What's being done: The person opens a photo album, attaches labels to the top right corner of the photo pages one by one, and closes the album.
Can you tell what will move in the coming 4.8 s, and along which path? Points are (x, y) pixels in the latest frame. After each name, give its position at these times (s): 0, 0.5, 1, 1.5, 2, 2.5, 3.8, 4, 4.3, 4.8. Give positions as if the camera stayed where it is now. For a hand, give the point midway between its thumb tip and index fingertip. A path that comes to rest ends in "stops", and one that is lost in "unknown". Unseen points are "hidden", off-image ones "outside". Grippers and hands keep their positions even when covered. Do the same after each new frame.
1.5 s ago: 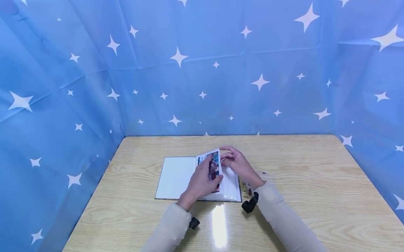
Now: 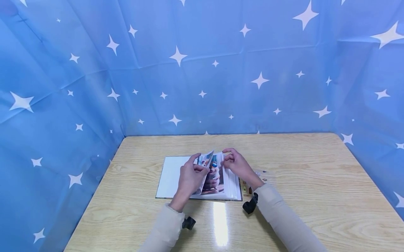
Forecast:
clear sticker sheet: (248, 185) (248, 185) (248, 185) (248, 185) (248, 185) (248, 185) (257, 188) stops
left hand: (210, 161) (186, 157) (172, 161) (168, 166) (167, 169) (167, 171) (175, 167) (185, 165) (201, 162) (228, 162)
right hand: (228, 157) (230, 158) (231, 159) (239, 159) (254, 163) (258, 169) (260, 170) (261, 168) stops

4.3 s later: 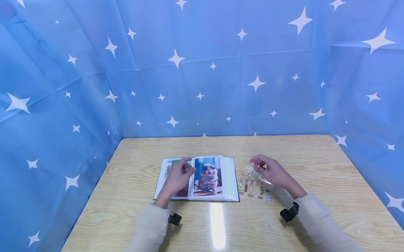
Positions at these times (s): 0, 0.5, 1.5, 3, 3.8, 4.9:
clear sticker sheet: (254, 183) (255, 182) (246, 178) (244, 183) stops
left hand: (198, 164) (225, 163) (242, 156) (244, 161) (244, 163) (242, 164)
right hand: (258, 167) (258, 167) (250, 161) (248, 165) (250, 168) (252, 166)

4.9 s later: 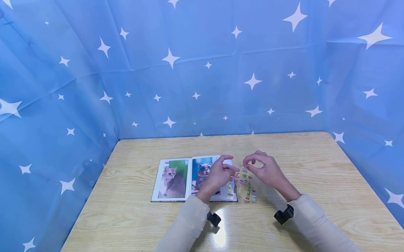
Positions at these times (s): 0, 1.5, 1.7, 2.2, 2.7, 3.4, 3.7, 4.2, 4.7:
clear sticker sheet: (242, 184) (254, 187) (249, 184) stops
small sticker label: (244, 166) (250, 163) (250, 164) (246, 165) (239, 163) (232, 161) (223, 162) (206, 160) (193, 158)
left hand: (239, 163) (246, 166) (244, 165) (231, 164) (211, 167) (185, 178) stops
right hand: (249, 165) (258, 163) (257, 163) (253, 165) (246, 162) (238, 161) (230, 162) (212, 160) (200, 157)

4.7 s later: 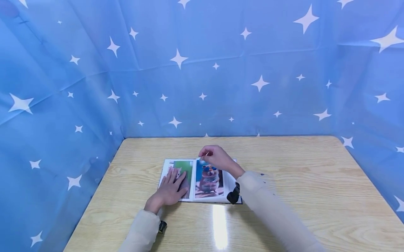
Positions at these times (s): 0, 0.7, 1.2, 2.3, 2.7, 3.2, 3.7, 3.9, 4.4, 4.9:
small sticker label: (198, 159) (189, 162) stops
right hand: (205, 158) (194, 161) (194, 159) (194, 161) (194, 161) (195, 160) (197, 159) (198, 159) (198, 159) (196, 157)

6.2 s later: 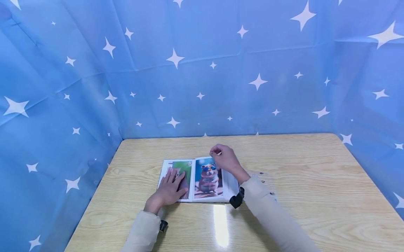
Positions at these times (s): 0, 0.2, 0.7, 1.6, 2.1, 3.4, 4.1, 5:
clear sticker sheet: (263, 183) (263, 183) (263, 183) (263, 183) (260, 190) (262, 191) (262, 186) (247, 177)
right hand: (215, 153) (222, 154) (238, 161) (259, 173) (262, 177) (265, 172) (267, 167) (254, 156)

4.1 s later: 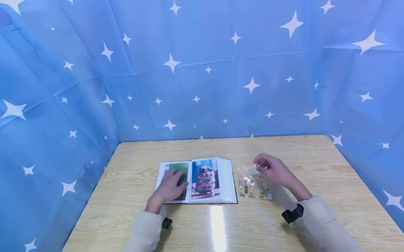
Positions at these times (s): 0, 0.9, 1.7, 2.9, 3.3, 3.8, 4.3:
clear sticker sheet: (255, 182) (242, 172) (226, 181) (223, 186) stops
left hand: (191, 177) (216, 165) (227, 161) (230, 164) stops
right hand: (261, 167) (249, 156) (235, 164) (235, 172) stops

